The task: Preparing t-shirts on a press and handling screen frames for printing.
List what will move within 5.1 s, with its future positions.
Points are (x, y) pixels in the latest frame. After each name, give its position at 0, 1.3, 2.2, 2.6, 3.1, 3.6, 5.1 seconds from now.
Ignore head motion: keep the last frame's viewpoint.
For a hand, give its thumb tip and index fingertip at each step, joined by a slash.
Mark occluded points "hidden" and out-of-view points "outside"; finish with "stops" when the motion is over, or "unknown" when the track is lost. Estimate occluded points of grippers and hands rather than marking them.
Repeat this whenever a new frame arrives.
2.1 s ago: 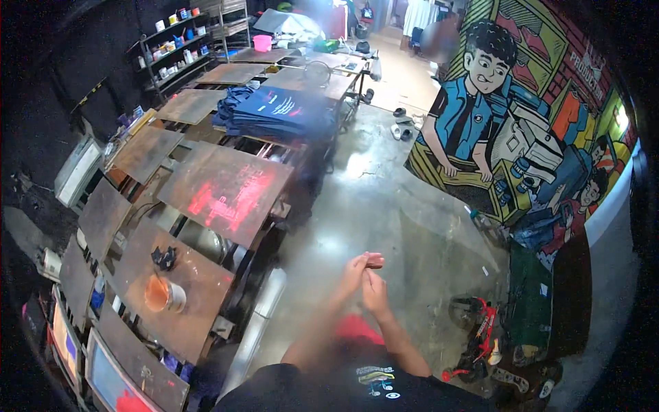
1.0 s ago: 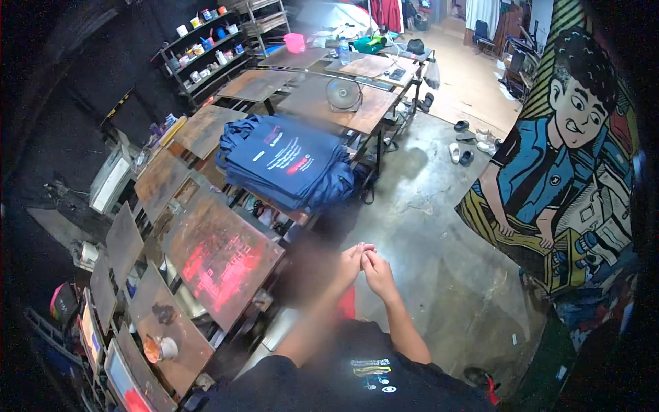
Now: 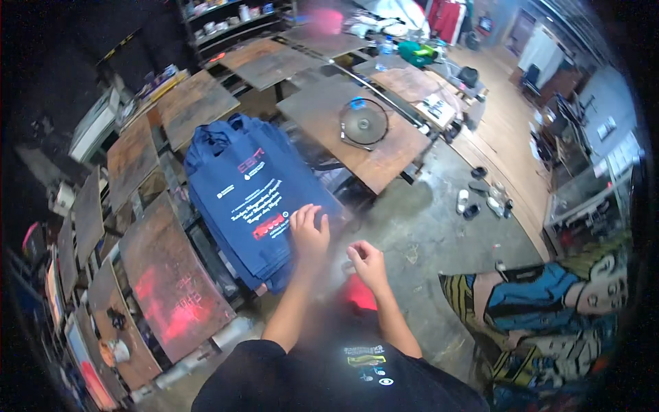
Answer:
navy blue printed tote bag: (252, 196) (252, 196) (239, 206) (227, 206) (229, 194) (246, 202) (233, 186)
left hand: (324, 217)/(320, 210) (312, 202)/(297, 200) (269, 219)/(267, 217) (245, 219)/(243, 219) (245, 218)/(242, 217) (280, 212)/(275, 209) (273, 190)/(278, 194)
right hand: (350, 249)/(350, 249) (319, 195)/(315, 189) (273, 209)/(277, 206) (256, 227)/(264, 227) (264, 228)/(269, 224) (295, 208)/(299, 205) (277, 181)/(287, 190)

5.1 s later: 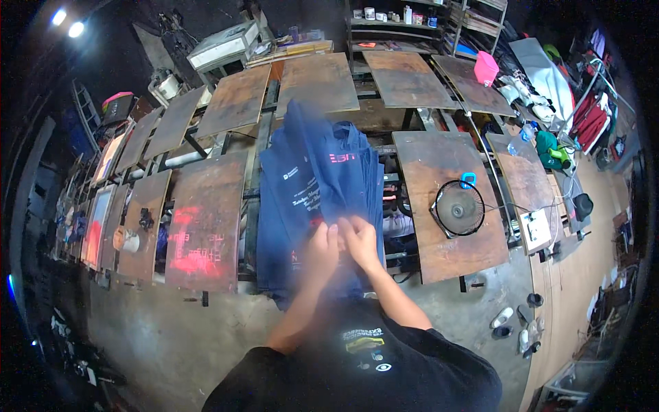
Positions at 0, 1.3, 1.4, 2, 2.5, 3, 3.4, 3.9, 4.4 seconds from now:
navy blue printed tote bag: (304, 196) (305, 197) (305, 197) (304, 197) (281, 208) (269, 224) (230, 202) (292, 219) (306, 220)
left hand: (333, 227)/(336, 232) (320, 225)/(326, 227) (319, 225)/(326, 227) (306, 231)/(304, 224) (239, 267)/(245, 228) (231, 281)/(226, 269) (174, 222)/(168, 192) (287, 169)/(282, 132) (356, 245)/(351, 214)
right hand: (342, 220)/(347, 233) (337, 240)/(333, 222) (337, 240)/(333, 223) (332, 250)/(335, 230) (351, 248)/(345, 233) (332, 237)/(326, 224) (303, 223)/(308, 215) (391, 213)/(378, 203) (374, 196)/(372, 194)

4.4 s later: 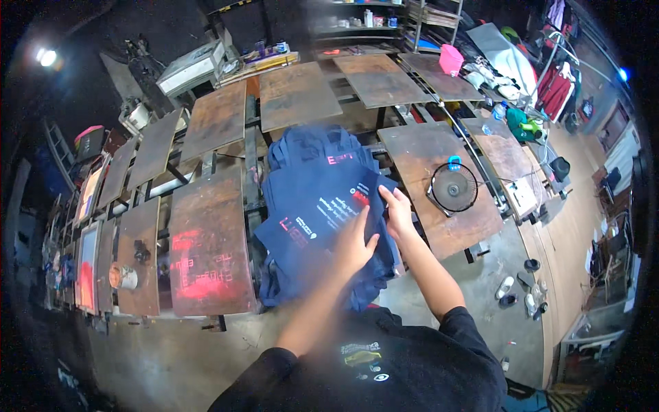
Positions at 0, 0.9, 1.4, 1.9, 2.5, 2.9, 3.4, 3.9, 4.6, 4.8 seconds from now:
navy blue printed tote bag: (321, 221) (317, 219) (331, 220) (338, 237) (358, 236) stops
left hand: (375, 235)/(366, 207) (354, 214)/(345, 197) (373, 196)/(371, 189) (358, 200)/(356, 194) (360, 198)/(360, 195) (359, 200)/(358, 201) (356, 203)/(359, 204) (362, 200)/(361, 195) (360, 197)/(360, 192) (359, 197)/(357, 189)
right hand: (383, 187)/(380, 186) (352, 204)/(364, 205) (374, 208)/(387, 205) (370, 198)/(373, 191) (371, 198)/(369, 193) (370, 203)/(368, 198) (369, 208)/(369, 202) (371, 200)/(372, 196) (372, 198)/(372, 193) (370, 196)/(371, 190)

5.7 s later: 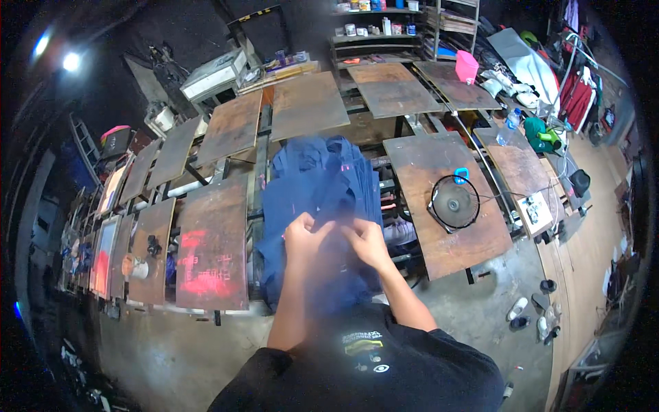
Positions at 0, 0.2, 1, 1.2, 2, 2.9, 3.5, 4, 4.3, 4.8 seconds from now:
navy blue printed tote bag: (329, 242) (331, 241) (317, 262) (319, 260) (311, 253) (267, 208) (316, 221) (322, 226) (328, 225) (308, 228)
left hand: (334, 220)/(314, 232) (346, 239)/(329, 244) (311, 264)/(305, 258) (313, 266)/(313, 262) (299, 264)/(292, 264) (241, 200)/(238, 207) (296, 220)/(284, 234) (323, 257)/(309, 247) (312, 257)/(302, 250) (289, 216)/(295, 216)
right hand: (343, 227)/(355, 235) (356, 229)/(368, 240) (335, 257)/(345, 263) (331, 259)/(337, 258) (342, 246)/(344, 249) (306, 198)/(307, 207) (346, 217)/(360, 213) (337, 208)/(342, 222) (361, 196)/(366, 211) (288, 244)/(298, 242)

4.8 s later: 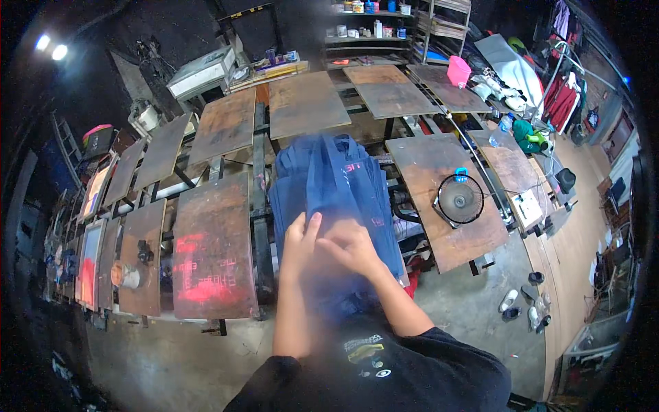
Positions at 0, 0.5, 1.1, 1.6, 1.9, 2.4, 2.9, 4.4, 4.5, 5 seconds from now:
navy blue printed tote bag: (338, 227) (332, 240) (333, 248) (332, 239) (330, 243) (332, 245) (330, 243) (326, 237) (328, 237) (329, 232)
left hand: (316, 215)/(318, 216) (324, 236)/(307, 235) (327, 231)/(313, 238) (313, 218)/(302, 211) (305, 216)/(299, 214) (304, 209)/(305, 215) (312, 214)/(303, 205) (308, 222)/(309, 219) (313, 219)/(311, 217) (306, 217)/(307, 211)
right hand: (321, 243)/(330, 242) (346, 222)/(348, 222) (342, 218)/(347, 212) (334, 225)/(348, 230) (348, 212)/(354, 219) (358, 206)/(356, 211) (341, 219)/(342, 222) (345, 223)/(348, 217) (341, 226)/(344, 223) (345, 218)/(356, 229)

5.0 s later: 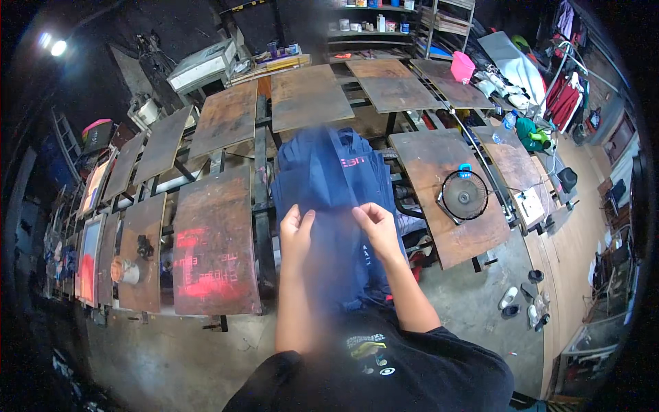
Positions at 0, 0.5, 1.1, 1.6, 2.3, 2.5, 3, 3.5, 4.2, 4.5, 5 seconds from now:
navy blue printed tote bag: (335, 227) (336, 226) (336, 229) (334, 232) (339, 223) (338, 218) (339, 215) (337, 214) (338, 213) (340, 213) (334, 210)
left hand: (312, 210)/(312, 205) (315, 219)/(311, 210) (326, 221)/(325, 215) (311, 212)/(304, 219) (334, 228)/(330, 223) (320, 219)/(318, 216) (323, 228)/(319, 219) (313, 222)/(308, 216) (304, 209)/(287, 231) (296, 209)/(281, 233) (290, 209)/(292, 225)
right hand: (351, 213)/(362, 224) (363, 204)/(361, 205) (352, 216)/(353, 219) (356, 210)/(371, 216) (364, 204)/(368, 205) (352, 223)/(356, 213) (359, 217)/(362, 210) (367, 210)/(374, 204) (366, 220)/(368, 214) (366, 223)/(367, 217) (364, 230)/(386, 213)

